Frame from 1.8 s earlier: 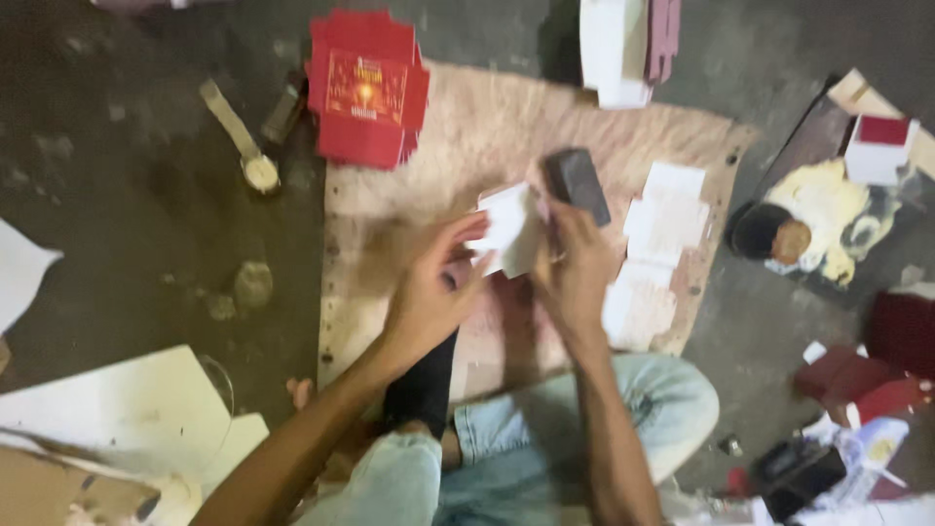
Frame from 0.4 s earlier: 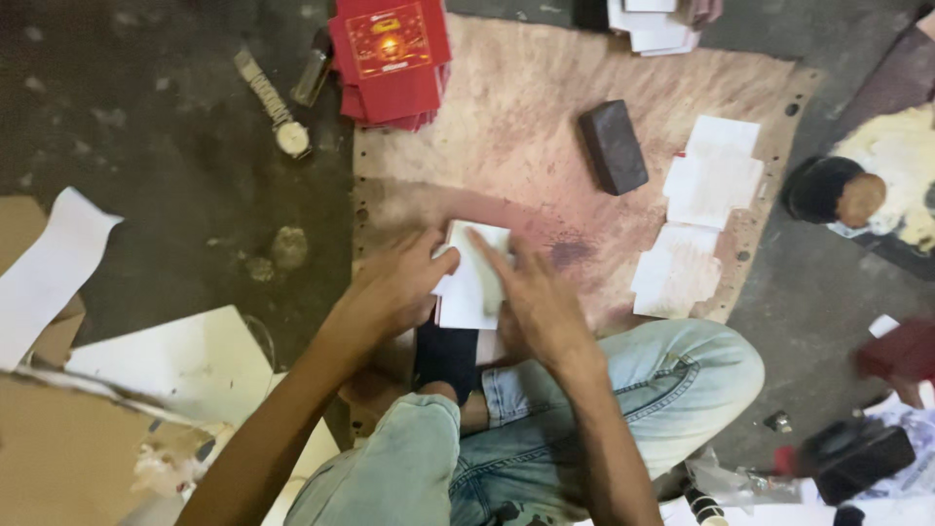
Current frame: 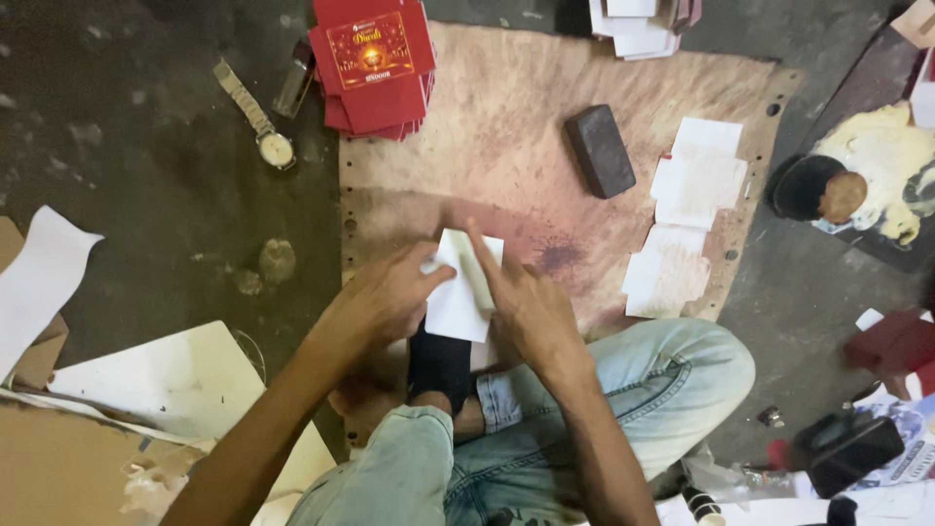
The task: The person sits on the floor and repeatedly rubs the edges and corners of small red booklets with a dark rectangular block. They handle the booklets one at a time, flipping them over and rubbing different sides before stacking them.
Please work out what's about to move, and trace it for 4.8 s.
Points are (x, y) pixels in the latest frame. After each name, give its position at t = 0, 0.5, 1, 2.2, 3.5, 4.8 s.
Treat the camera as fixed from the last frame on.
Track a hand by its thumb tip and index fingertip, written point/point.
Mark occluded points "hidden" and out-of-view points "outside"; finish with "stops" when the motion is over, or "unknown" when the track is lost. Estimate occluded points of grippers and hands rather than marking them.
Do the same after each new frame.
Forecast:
small stack of red and white die-cut cards: (465, 285) (484, 263) (490, 236) (492, 235) (491, 235) (485, 232)
left hand: (417, 302)/(448, 270) (449, 296)/(470, 262) (491, 265)/(480, 233) (506, 298)/(537, 242) (503, 354)/(522, 290) (516, 288)/(538, 207)
right hand: (509, 305)/(479, 222) (521, 266)/(523, 272) (520, 246)/(525, 240) (531, 266)/(528, 222) (600, 142)/(584, 130) (545, 172)/(590, 132)

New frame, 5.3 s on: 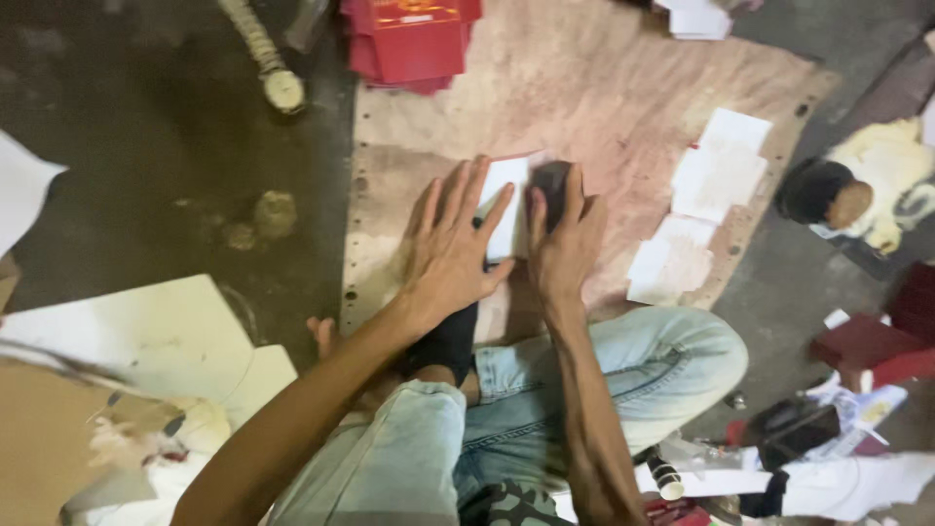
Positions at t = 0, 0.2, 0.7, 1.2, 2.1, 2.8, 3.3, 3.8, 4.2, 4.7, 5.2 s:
small stack of red and white die-cut cards: (514, 209) (513, 207) (519, 207) (515, 208) (523, 235) (479, 253) (524, 209) (489, 211) (491, 203) (512, 211) (508, 214)
dark rectangular block: (551, 193) (585, 205) (580, 175) (634, 129) (650, 117) stops
left hand: (512, 265)/(513, 178) (508, 270)/(510, 183) (513, 269)/(503, 177) (514, 229)/(512, 185) (493, 254)/(492, 210) (431, 286)/(466, 252) (491, 234)/(506, 195) (496, 216)/(484, 202) (481, 217)/(477, 193) (529, 220)/(514, 179) (530, 220)/(505, 170)
right hand: (562, 183)/(605, 157) (558, 194)/(589, 170) (563, 188)/(587, 159) (601, 179)/(615, 135) (556, 243)/(593, 210) (497, 303)/(543, 216) (556, 215)/(570, 210) (495, 234)/(497, 217) (486, 238)/(494, 201) (550, 240)/(544, 201) (679, 187)/(695, 166)

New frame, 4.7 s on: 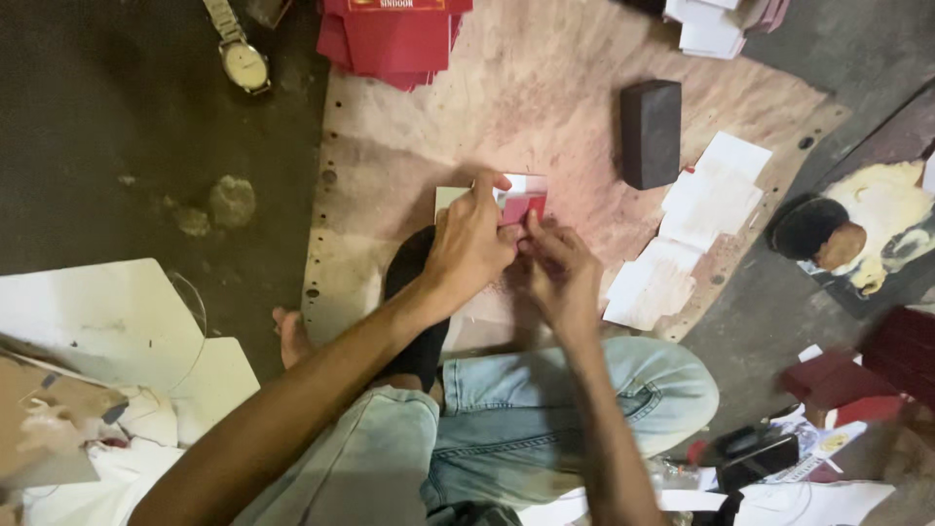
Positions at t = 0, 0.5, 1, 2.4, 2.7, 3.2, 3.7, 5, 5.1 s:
small stack of red and white die-cut cards: (497, 216) (493, 219) (495, 214) (496, 216) (496, 215) (496, 215) (491, 211) (466, 266) (463, 269)
dark rectangular block: (650, 133) (650, 133) (650, 133) (650, 133) (650, 133) (581, 213) (540, 205) (644, 127) (644, 127)
left hand: (514, 228)/(502, 183) (515, 228)/(493, 172) (519, 219)/(510, 175) (489, 317)/(526, 239) (496, 309)/(526, 241) (493, 303)/(503, 239) (479, 301)/(488, 240) (430, 288)/(435, 253) (407, 297)/(441, 262)
right hand: (534, 250)/(532, 209) (672, 216)/(692, 196) (584, 194)/(587, 182) (622, 224)/(690, 204) (616, 146)/(691, 130) (567, 209)/(601, 188) (535, 214)/(578, 190) (501, 289)/(560, 220) (478, 309)/(538, 222)

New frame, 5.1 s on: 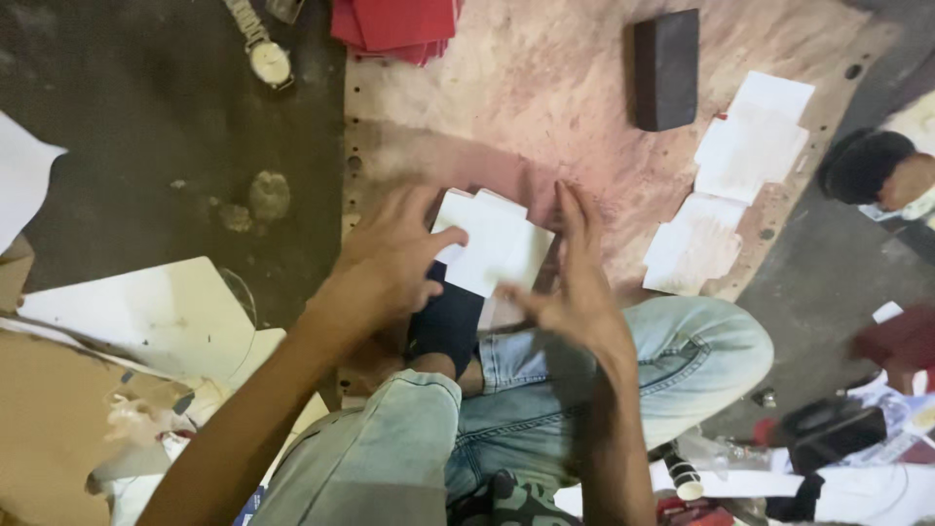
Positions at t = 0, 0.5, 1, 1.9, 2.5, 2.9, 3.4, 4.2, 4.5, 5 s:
small stack of red and white die-cut cards: (489, 243) (482, 242) (540, 198) (471, 200) (522, 190) (521, 191) (519, 184) (497, 191) (519, 196) (520, 194)
left hand: (437, 276)/(467, 238) (435, 271)/(475, 236) (503, 224)/(526, 185) (455, 218)/(468, 208) (542, 201)/(522, 186) (542, 191)/(523, 170) (551, 180)/(527, 146) (509, 261)/(540, 205) (514, 291)/(544, 214) (525, 282)/(542, 208)
right hand: (509, 282)/(561, 187) (503, 294)/(532, 194) (575, 214)/(593, 204) (470, 233)/(483, 201) (561, 229)/(553, 181) (633, 95)/(669, 65) (587, 145)/(602, 141) (527, 214)/(544, 204) (715, 189)/(761, 170) (641, 79)/(702, 60)

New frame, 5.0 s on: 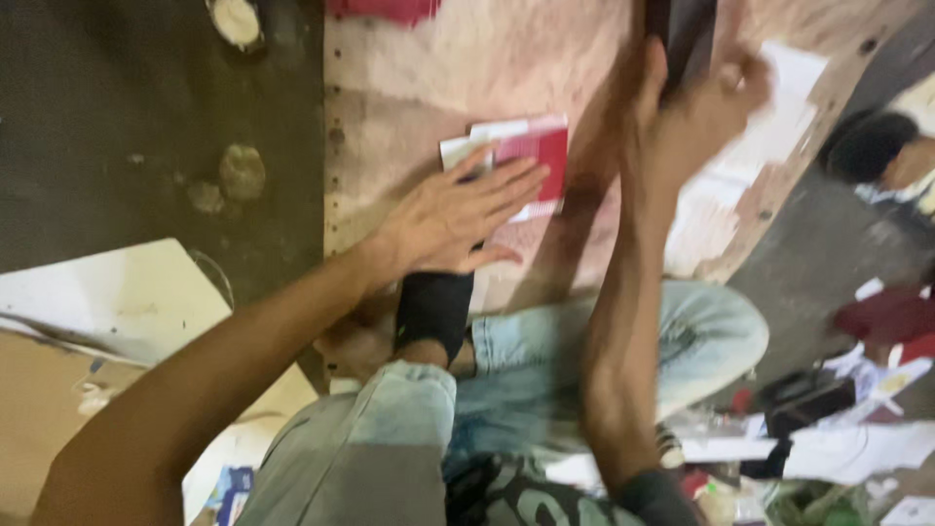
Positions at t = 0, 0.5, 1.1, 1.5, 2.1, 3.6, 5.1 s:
small stack of red and white die-cut cards: (511, 167) (514, 169) (511, 167) (513, 166) (569, 123) (460, 219) (503, 166)
dark rectangular block: (682, 35) (605, 156) (584, 160) (531, 170) (671, 79) stops
left hand: (516, 260)/(535, 182) (513, 255)/(522, 182) (499, 251)/(496, 198) (501, 227)/(485, 161) (533, 113)/(538, 46) (406, 236)/(439, 210) (498, 164)/(506, 125)
right hand: (642, 43)/(708, 23) (591, 153)/(629, 128) (560, 151)/(601, 118) (535, 176)/(565, 132) (624, 129)/(638, 89) (507, 242)/(501, 158) (516, 193)/(527, 156)

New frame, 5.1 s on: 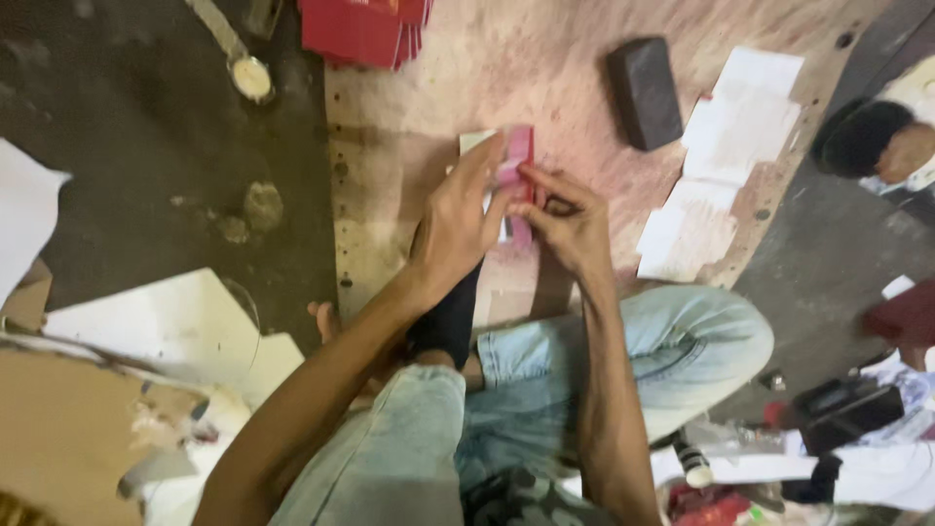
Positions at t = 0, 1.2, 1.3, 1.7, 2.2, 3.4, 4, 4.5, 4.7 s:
small stack of red and white die-cut cards: (500, 184) (503, 185) (496, 184) (507, 182) (504, 180) (515, 171) (512, 177) stops
dark rectangular block: (644, 94) (644, 94) (644, 94) (644, 94) (644, 94) (653, 82) (553, 158) (590, 173) (553, 149)
left hand: (492, 183)/(496, 147) (520, 247)/(559, 188) (516, 246)/(549, 192) (520, 252)/(547, 201) (517, 303)/(545, 239) (540, 238)/(564, 150) (512, 243)/(501, 151) (501, 215)/(467, 136) (494, 209)/(473, 143)
right hand: (516, 209)/(525, 174) (668, 156)/(686, 121) (572, 87)/(589, 62) (709, 129)/(703, 111) (638, 96)/(612, 98) (613, 84)/(689, 33) (548, 165)/(585, 127) (554, 181)/(618, 145) (548, 165)/(572, 114)

